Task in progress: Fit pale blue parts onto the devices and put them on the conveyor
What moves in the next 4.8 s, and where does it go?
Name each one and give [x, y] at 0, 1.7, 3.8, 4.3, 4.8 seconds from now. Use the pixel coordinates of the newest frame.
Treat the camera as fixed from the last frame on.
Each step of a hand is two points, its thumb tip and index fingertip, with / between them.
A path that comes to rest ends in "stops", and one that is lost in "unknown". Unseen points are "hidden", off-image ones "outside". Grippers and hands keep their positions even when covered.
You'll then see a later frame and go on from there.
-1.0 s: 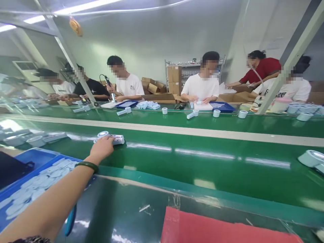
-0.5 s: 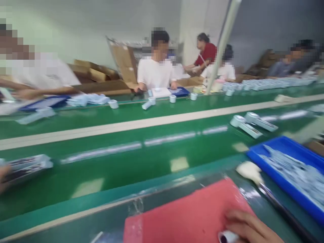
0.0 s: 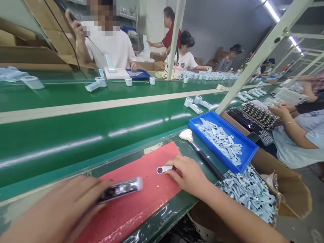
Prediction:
pale blue handheld fan body: [114, 192] [123, 217] [157, 113] stops
pale blue cover with dark circle: [165, 169] [133, 204] hidden hidden hidden
left hand: [107, 202]/[118, 189] [123, 211]/[134, 203] unknown
right hand: [166, 170]/[163, 169] [136, 209]/[126, 199] [203, 133]/[201, 134] [169, 181]/[167, 176] [176, 169]/[169, 168]

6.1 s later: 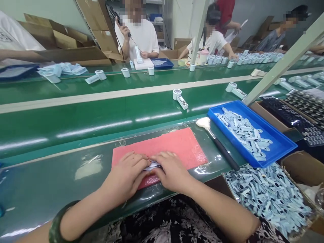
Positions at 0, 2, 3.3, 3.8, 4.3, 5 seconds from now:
pale blue handheld fan body: [148, 166] [159, 96] stops
pale blue cover with dark circle: hidden [217, 121] [154, 144] [154, 148] stops
right hand: [153, 169]/[149, 159] [220, 125]/[216, 125] [159, 145]/[154, 145] [160, 148]/[156, 149] stops

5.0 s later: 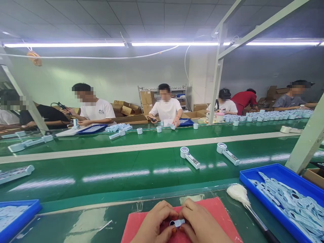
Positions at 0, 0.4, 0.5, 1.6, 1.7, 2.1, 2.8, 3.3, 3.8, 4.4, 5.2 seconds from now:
left hand: [169, 232]/[178, 224] [169, 232]/[179, 223] [170, 232]/[178, 223] [173, 227]/[179, 223] [172, 227]/[178, 222] [171, 229]/[178, 224] [172, 227]/[179, 222] stops

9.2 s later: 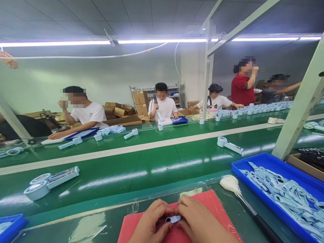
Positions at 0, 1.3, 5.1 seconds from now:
pale blue handheld fan body: [53, 182] [71, 179] [178, 160]
pale blue handheld fan body: [48, 176] [48, 176] [154, 217]
left hand: [166, 228]/[175, 220] [74, 185]/[71, 181] [151, 226]/[155, 216]

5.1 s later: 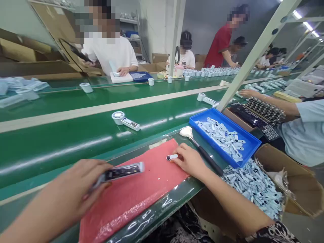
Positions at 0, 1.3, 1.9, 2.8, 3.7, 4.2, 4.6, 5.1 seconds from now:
pale blue handheld fan body: [116, 173] [141, 187] [132, 185] [131, 182] [141, 188] [126, 146] [117, 122] [117, 122]
pale blue cover with dark circle: [173, 157] [148, 181] [141, 179] [140, 177] [145, 185] hidden hidden hidden
left hand: [114, 181]/[118, 173] [139, 192]/[143, 187] [139, 185]/[140, 177] [138, 182]/[138, 178] [140, 194]/[143, 183] unknown
right hand: [172, 159]/[172, 157] [147, 192]/[139, 180] [145, 178]/[141, 172] [144, 176]/[141, 176] [145, 191]/[139, 178] [204, 146]/[200, 139] [214, 135]/[212, 133] [137, 163]/[131, 163]

